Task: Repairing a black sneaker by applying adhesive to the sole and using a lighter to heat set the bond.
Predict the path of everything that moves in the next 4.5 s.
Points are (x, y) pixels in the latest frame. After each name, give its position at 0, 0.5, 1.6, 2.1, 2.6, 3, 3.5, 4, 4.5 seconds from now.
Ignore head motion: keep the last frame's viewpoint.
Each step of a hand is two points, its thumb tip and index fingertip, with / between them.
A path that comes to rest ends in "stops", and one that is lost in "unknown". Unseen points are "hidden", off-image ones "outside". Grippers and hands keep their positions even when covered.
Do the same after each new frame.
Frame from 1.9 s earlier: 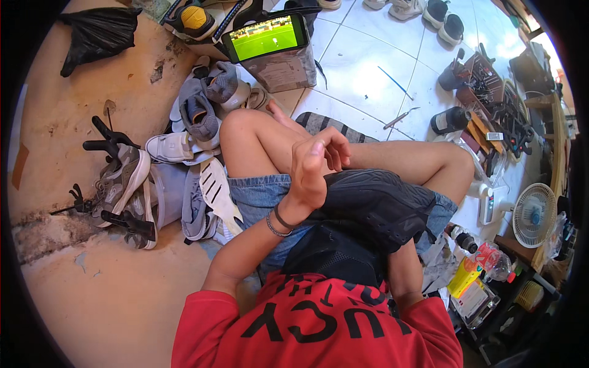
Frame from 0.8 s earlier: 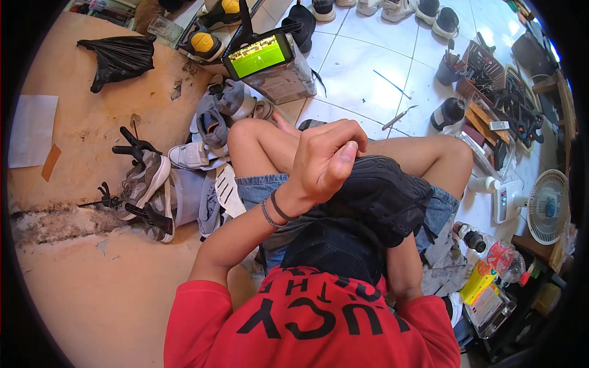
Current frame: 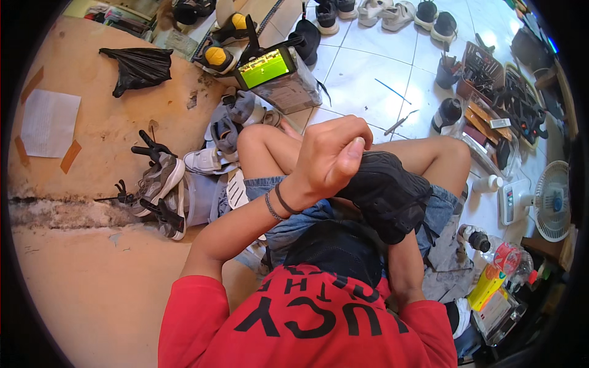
black sneaker: (382, 193) (380, 188) (399, 188) (395, 186) (395, 188) (376, 184) (350, 177) (366, 178) (364, 174)
left hand: (361, 144)/(361, 146) (348, 122)/(360, 144) (386, 110)/(390, 118) (387, 138)/(385, 122) (387, 140)/(391, 112) (336, 140)/(349, 128) (302, 147)/(318, 150) (293, 128)/(311, 134) (353, 150)/(341, 125)
right hand: (364, 192)/(361, 182) (355, 181)/(350, 167) (370, 182)/(371, 159) (370, 180)/(371, 155) (371, 179)/(371, 156) (332, 173)/(326, 160) (326, 160)/(324, 147) (339, 172)/(338, 160) (390, 197)/(382, 186)

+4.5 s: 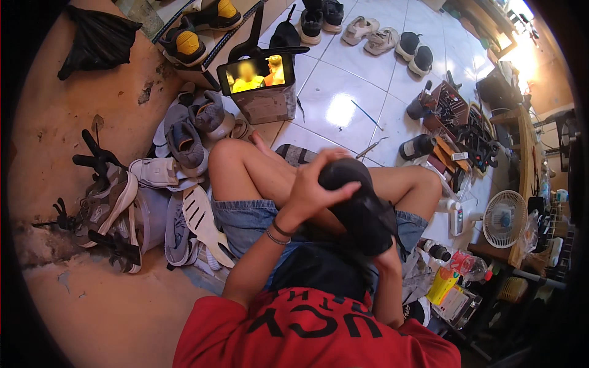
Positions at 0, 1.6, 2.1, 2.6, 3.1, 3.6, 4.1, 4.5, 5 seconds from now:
black sneaker: (357, 204) (352, 181) (364, 206) (322, 197) (322, 197) (324, 196) (321, 196) (325, 196) (395, 229)
black plastic spring clamp: hidden hidden hidden (491, 152) (491, 152) (487, 155) (496, 157) (515, 174) (536, 203)
left hand: (356, 185)/(346, 158) (349, 153)/(347, 137) (350, 142)/(350, 132) (316, 137)/(318, 131) (319, 139)/(319, 143) (313, 137)/(314, 136) (315, 153)/(314, 140) (315, 143)/(315, 137) (394, 167)/(397, 158)
right hand: (374, 223)/(365, 213) (361, 161)/(350, 145) (370, 167)/(360, 143) (433, 181)/(433, 170) (498, 134)/(498, 134) (467, 146)/(476, 148) (508, 148)/(506, 151) (541, 182)/(535, 161) (548, 226)/(564, 196)

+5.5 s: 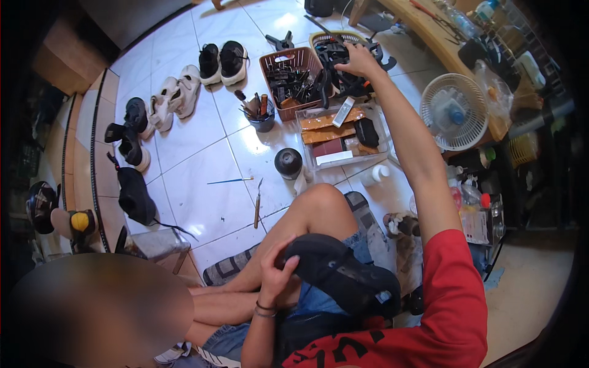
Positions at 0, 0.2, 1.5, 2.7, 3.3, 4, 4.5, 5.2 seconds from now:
black sneaker: (342, 274) (341, 271) (338, 268) (348, 282) (347, 282) (356, 278) stops
black binder clip: hidden hidden hidden (352, 243) (340, 239) (362, 236) (360, 238) (356, 239)
left hand: (297, 256)/(294, 241) (301, 262)/(294, 243) (312, 253)/(296, 231) (333, 257)/(323, 238) (331, 256)/(324, 238) (349, 267)/(338, 242) stops
right hand: (335, 66)/(344, 41) (307, 77)/(310, 67) (334, 39)/(332, 43) (359, 261)/(354, 231) (346, 250)/(346, 234) (368, 255)/(370, 222) (368, 255)/(368, 229) (363, 251)/(360, 232)

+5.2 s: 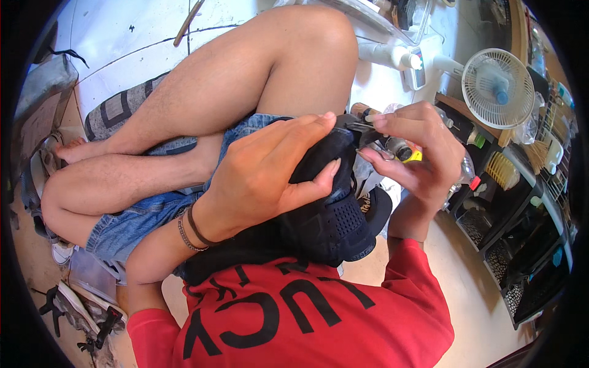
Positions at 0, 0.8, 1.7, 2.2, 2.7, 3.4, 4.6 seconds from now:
black sneaker: (329, 195) (326, 197) (326, 194) (282, 240) (215, 315) (214, 317) (99, 218)
black binder clip: (364, 131) (351, 122) (274, 189) (226, 233) (134, 327) (137, 330) (58, 287)
left hand: (318, 163)/(331, 120) (322, 162)/(328, 123) (318, 155)/(321, 111) (219, 232)/(194, 187) (137, 296)/(107, 257) (151, 314)/(106, 271) (53, 279)/(37, 245)
right hand: (361, 155)/(382, 125) (367, 145)/(359, 118) (358, 145)/(357, 110) (306, 245)/(293, 158) (234, 341)/(204, 319) (233, 334)/(207, 307) (221, 287)/(211, 271)

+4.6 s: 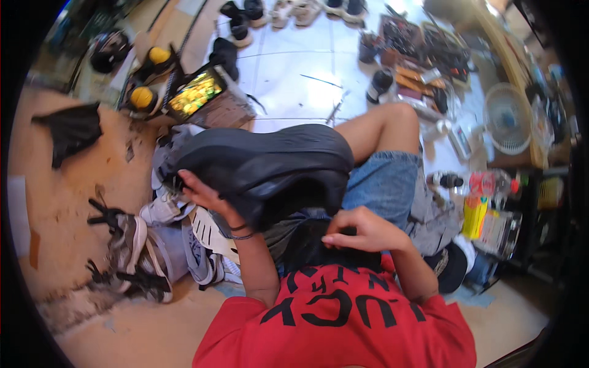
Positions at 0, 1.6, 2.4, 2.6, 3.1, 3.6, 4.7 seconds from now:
black sneaker: (262, 173) (357, 100) (376, 178) (352, 213) (346, 224) (365, 226) (364, 236)
black binder clip: (173, 187) (354, 207) hidden hidden hidden hidden hidden
left hand: (185, 172)/(188, 154) (332, 208)/(289, 184) (280, 341)/outside (246, 297)/(236, 250) (309, 208)/(328, 189) (335, 210)/(351, 203) (350, 218)/(361, 207)
right hand: (331, 247)/(328, 234) (385, 53)/(366, 42) (392, 184)/(370, 97) (370, 221)/(347, 145) (371, 213)/(359, 188) (379, 222)/(377, 204) (381, 237)/(371, 214)

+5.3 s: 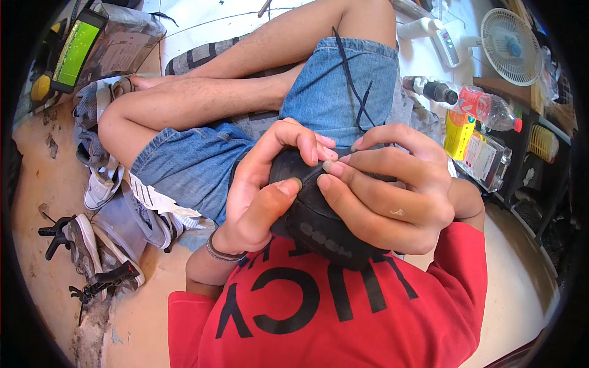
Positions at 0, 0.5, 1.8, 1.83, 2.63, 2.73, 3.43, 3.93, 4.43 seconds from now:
black sneaker: (324, 213) (318, 219) (314, 224) (313, 225) (314, 218) (312, 217) (323, 171) (324, 166) (326, 172)
left hand: (292, 191)/(315, 155) (283, 196)/(312, 153) (279, 223)/(295, 154) (278, 224)/(296, 155) (278, 216)/(294, 147) (277, 215)/(291, 145) (284, 125)/(303, 106) (274, 89)/(305, 102) (276, 90)/(311, 105)
right hand: (348, 203)/(334, 185) (347, 206)/(332, 190) (343, 220)/(329, 206) (344, 219)/(330, 204) (374, 213)/(331, 186) (372, 210)/(329, 183) (319, 145)/(302, 133) (327, 145)/(298, 148) (321, 152)/(294, 156)

